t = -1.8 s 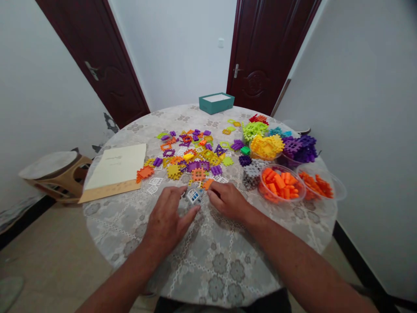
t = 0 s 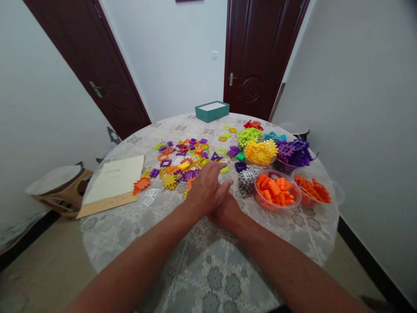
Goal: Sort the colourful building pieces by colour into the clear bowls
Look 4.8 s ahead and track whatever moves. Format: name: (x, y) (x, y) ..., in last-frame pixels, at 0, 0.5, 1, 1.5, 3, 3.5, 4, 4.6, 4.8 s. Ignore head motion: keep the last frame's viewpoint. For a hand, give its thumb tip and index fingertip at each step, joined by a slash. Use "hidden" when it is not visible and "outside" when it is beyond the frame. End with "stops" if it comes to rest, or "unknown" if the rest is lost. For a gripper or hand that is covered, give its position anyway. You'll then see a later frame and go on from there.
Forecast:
pile of mixed colourful building pieces: (182, 163) (182, 163) (177, 167) (177, 162) stops
left hand: (230, 181)/(229, 166) (156, 211)/(139, 193) (175, 212)/(164, 190) (187, 200)/(178, 180) (195, 187)/(197, 175) (196, 187)/(197, 176) stops
right hand: (205, 203)/(198, 194) (198, 214)/(200, 189) (191, 206)/(193, 185) (189, 185)/(187, 173) (214, 157)/(222, 157) (207, 157)/(211, 154) (212, 158)/(219, 157) (215, 149)/(224, 147) (220, 151)/(229, 148)

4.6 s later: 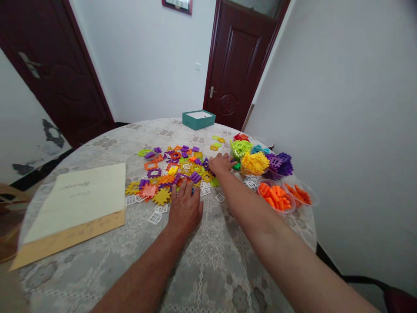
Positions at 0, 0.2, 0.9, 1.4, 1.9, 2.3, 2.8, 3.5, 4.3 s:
pile of mixed colourful building pieces: (173, 170) (173, 170) (174, 169) (172, 170) (173, 171) (169, 172) (176, 174) (177, 174) (180, 162)
left hand: (200, 201)/(201, 189) (200, 202)/(200, 190) (201, 202)/(200, 190) (203, 202)/(200, 189) (203, 203)/(200, 187) (200, 200)/(199, 184) (166, 230)/(142, 205) (171, 223)/(148, 202) (190, 187)/(175, 171)
right hand: (212, 158)/(219, 156) (216, 160)/(222, 158) (209, 154)/(214, 153) (211, 158)/(215, 158) (204, 157)/(205, 157) (208, 169)/(204, 163) (210, 200)/(217, 182) (204, 213)/(207, 188) (193, 187)/(200, 173)

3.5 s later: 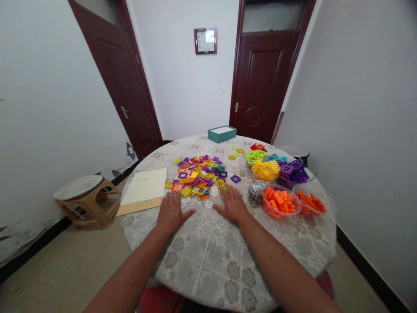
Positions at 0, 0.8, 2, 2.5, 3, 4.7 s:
pile of mixed colourful building pieces: (197, 175) (202, 167) (205, 151) (205, 153) (205, 153) (209, 151)
left hand: (192, 209)/(179, 193) (208, 186)/(198, 174) (205, 165)/(202, 163) (196, 203)/(194, 191) (187, 197)/(182, 189) (235, 165)/(235, 161)
right hand: (216, 206)/(220, 187) (210, 187)/(217, 176) (213, 158)/(213, 157) (206, 180)/(207, 176) (213, 196)/(211, 186) (213, 233)/(212, 231)

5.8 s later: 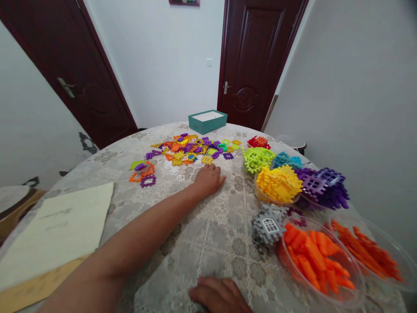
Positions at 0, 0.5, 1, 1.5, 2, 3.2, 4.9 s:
left hand: (225, 177)/(220, 170) (216, 173)/(209, 166) (189, 176)/(184, 169) (163, 196)/(147, 184) (167, 164)/(151, 160) (197, 169)/(195, 163) (202, 243)/(198, 221)

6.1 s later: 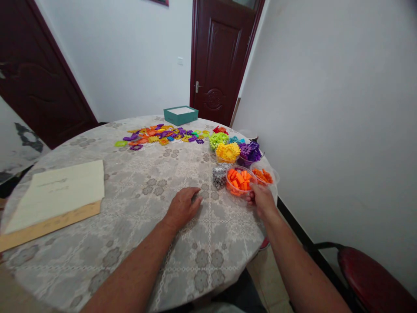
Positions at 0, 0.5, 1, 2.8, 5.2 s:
clear plastic bowl: (240, 183) (237, 190) (185, 165) (197, 190) (119, 177)
orange ridged building pieces: (240, 180) (235, 188) (182, 164) (181, 176) (182, 176)
left hand: (200, 198)/(201, 192) (195, 189)/(195, 184) unknown
right hand: (248, 183)/(252, 191) (248, 191)/(250, 198) (190, 167)/(192, 172) (214, 189)/(219, 199) (218, 169)/(220, 167)

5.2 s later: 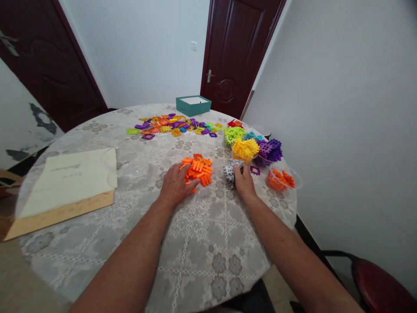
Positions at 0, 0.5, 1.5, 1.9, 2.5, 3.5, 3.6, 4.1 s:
orange ridged building pieces: (197, 170) (185, 179) (186, 184) stops
bunch of grey building pieces: (233, 173) (194, 163) (202, 176) stops
clear plastic bowl: (283, 179) (283, 179) (283, 179) (283, 178) (264, 187) (198, 149) (198, 147) (208, 139)
flat orange building pieces: (281, 179) (281, 179) (281, 179) (282, 178) (263, 184) (191, 160) (191, 159) (189, 165)
left hand: (198, 180)/(192, 166) (184, 172)/(183, 162) (179, 165)/(178, 161) (177, 168)/(175, 161) (176, 166)/(174, 162) (173, 165)/(174, 160) stops
right hand: (236, 166)/(236, 163) (188, 165)/(194, 154) (224, 173)/(219, 164) (299, 178)/(303, 179) (275, 190)/(279, 193) (208, 155)/(208, 160) (209, 155)/(209, 160) (216, 155)/(219, 163)

